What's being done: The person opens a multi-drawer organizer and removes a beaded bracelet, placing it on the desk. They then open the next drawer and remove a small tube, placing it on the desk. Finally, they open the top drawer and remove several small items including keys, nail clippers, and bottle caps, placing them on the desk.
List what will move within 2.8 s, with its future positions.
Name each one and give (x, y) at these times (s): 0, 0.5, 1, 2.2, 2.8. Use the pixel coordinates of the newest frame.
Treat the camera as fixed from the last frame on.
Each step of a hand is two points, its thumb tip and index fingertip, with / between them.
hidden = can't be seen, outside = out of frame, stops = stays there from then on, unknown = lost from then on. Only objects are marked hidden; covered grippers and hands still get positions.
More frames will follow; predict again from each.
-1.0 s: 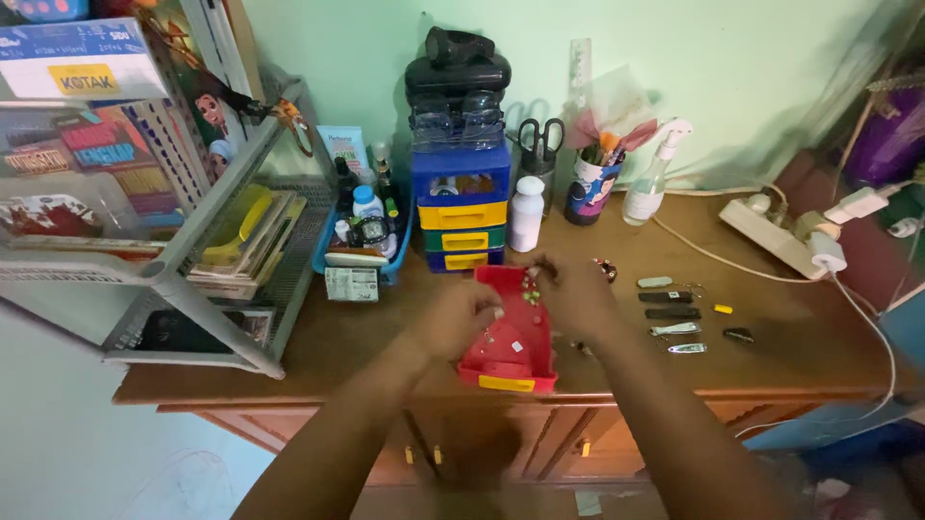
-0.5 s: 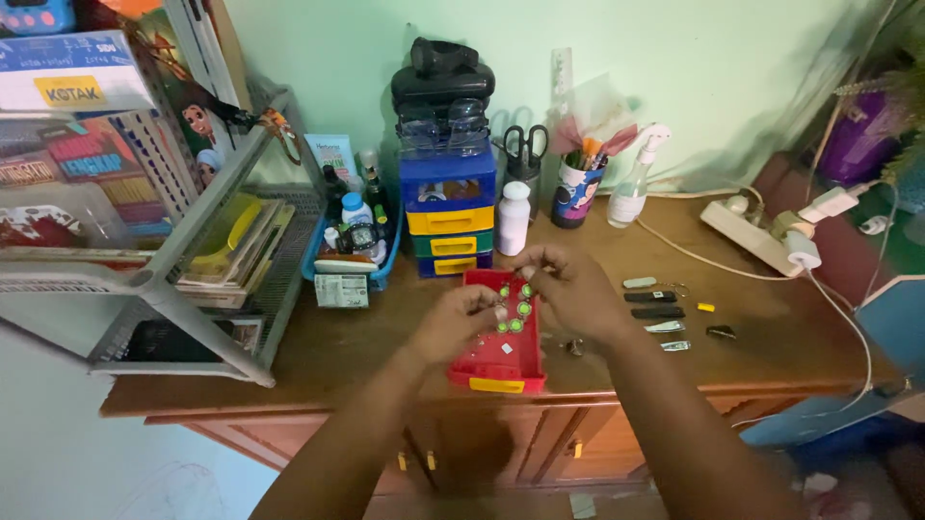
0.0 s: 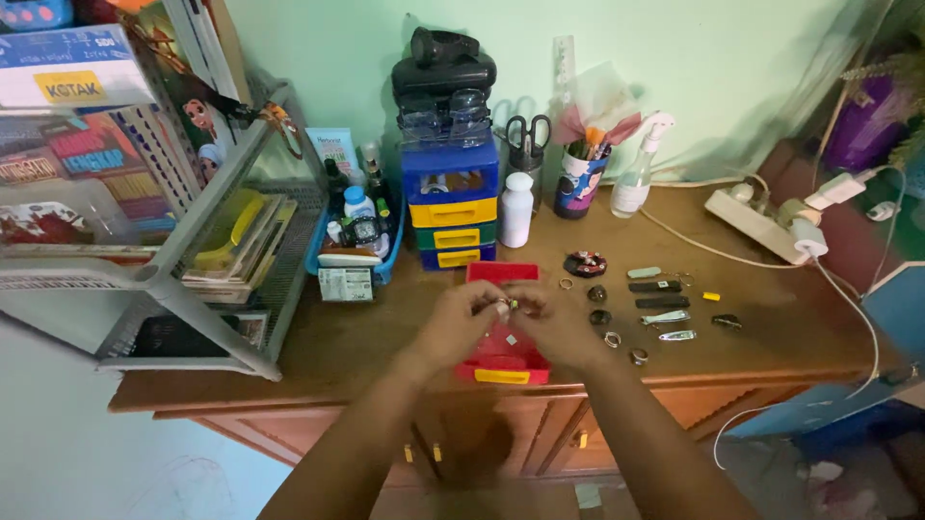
green beaded bracelet: (510, 306) (503, 319) (500, 308) (633, 377) (623, 376)
left hand: (500, 308)/(507, 304) (487, 301)/(490, 300) (478, 300)/(482, 290) (633, 359)/(630, 358) (612, 361)/(612, 364)
right hand: (511, 321)/(497, 295) (517, 295)/(512, 292) (524, 306)/(520, 301) (637, 337)/(630, 325) (630, 335)/(623, 333)

